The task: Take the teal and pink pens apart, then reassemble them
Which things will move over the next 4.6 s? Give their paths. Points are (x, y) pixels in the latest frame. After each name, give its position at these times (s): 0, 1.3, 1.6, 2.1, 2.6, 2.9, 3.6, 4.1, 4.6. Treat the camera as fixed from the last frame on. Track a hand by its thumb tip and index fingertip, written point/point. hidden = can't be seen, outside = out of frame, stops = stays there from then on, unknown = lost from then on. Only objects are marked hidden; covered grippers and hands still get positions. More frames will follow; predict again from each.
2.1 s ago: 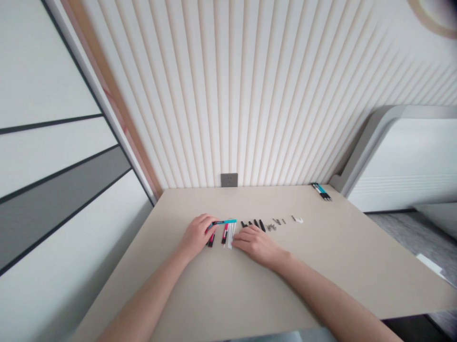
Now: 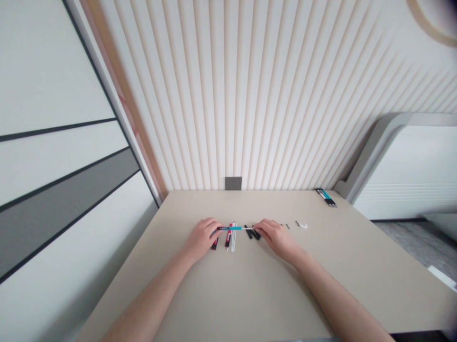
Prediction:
right hand: (258, 230)/(254, 231) (252, 235)/(246, 223) (254, 233)/(249, 221) (256, 229)/(254, 231) (275, 215)/(271, 213) (278, 223)/(278, 224) (263, 225)/(261, 227) (261, 226)/(260, 228) (256, 231)/(253, 227)

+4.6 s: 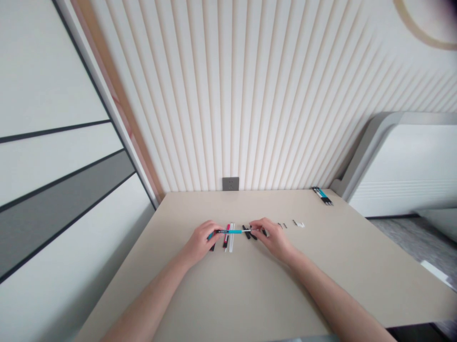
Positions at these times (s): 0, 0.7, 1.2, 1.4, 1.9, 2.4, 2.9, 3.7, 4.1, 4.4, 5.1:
teal pen barrel: (228, 232) (225, 225) (222, 221) (223, 222) (223, 222) (223, 222) (228, 229) (229, 232) (230, 234) (230, 233) (227, 229)
white ink refill: (246, 231) (242, 223) (239, 217) (239, 219) (239, 219) (239, 219) (242, 227) hidden hidden hidden (244, 227)
small pen spring: (251, 230) (249, 222) (245, 216) (245, 217) (245, 218) (246, 218) hidden hidden hidden hidden hidden
black pen grip section: hidden hidden hidden (245, 231) (251, 223) (257, 218) (249, 227) (249, 232) (251, 232) (250, 232) (254, 226)
left hand: (222, 234)/(224, 233) (220, 229)/(222, 228) (217, 226)/(219, 225) (217, 226)/(219, 225) (216, 225)/(218, 224) (216, 225)/(219, 224) (221, 232)/(223, 230) (224, 236)/(225, 234) (225, 237)/(224, 237) (225, 236)/(225, 234) (222, 231)/(223, 230)
right hand: (254, 231)/(251, 227) (265, 219)/(260, 215) (249, 237)/(250, 234) (246, 238)/(247, 236) (259, 225)/(255, 225) (264, 220)/(262, 219) (256, 228)/(253, 228) (253, 233)/(250, 231) (254, 234)/(251, 231) (256, 228)/(250, 230) (259, 229)/(253, 226)

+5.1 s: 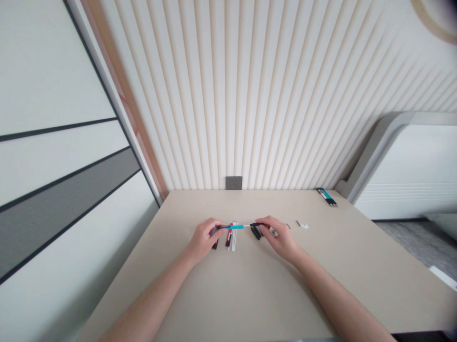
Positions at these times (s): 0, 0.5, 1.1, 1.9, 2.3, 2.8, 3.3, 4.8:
white ink refill: (246, 226) (250, 231) (248, 228) (249, 230) (249, 233) (249, 235) (248, 234) hidden
black pen grip section: (256, 225) (257, 231) (259, 230) (261, 232) (259, 234) stops
right hand: (262, 228)/(255, 225) (259, 232)/(252, 229) (258, 233)/(251, 230) (257, 233)/(251, 231) (255, 235)/(251, 237) (254, 236)/(250, 238) (253, 236)/(250, 239) (250, 237)/(248, 234)

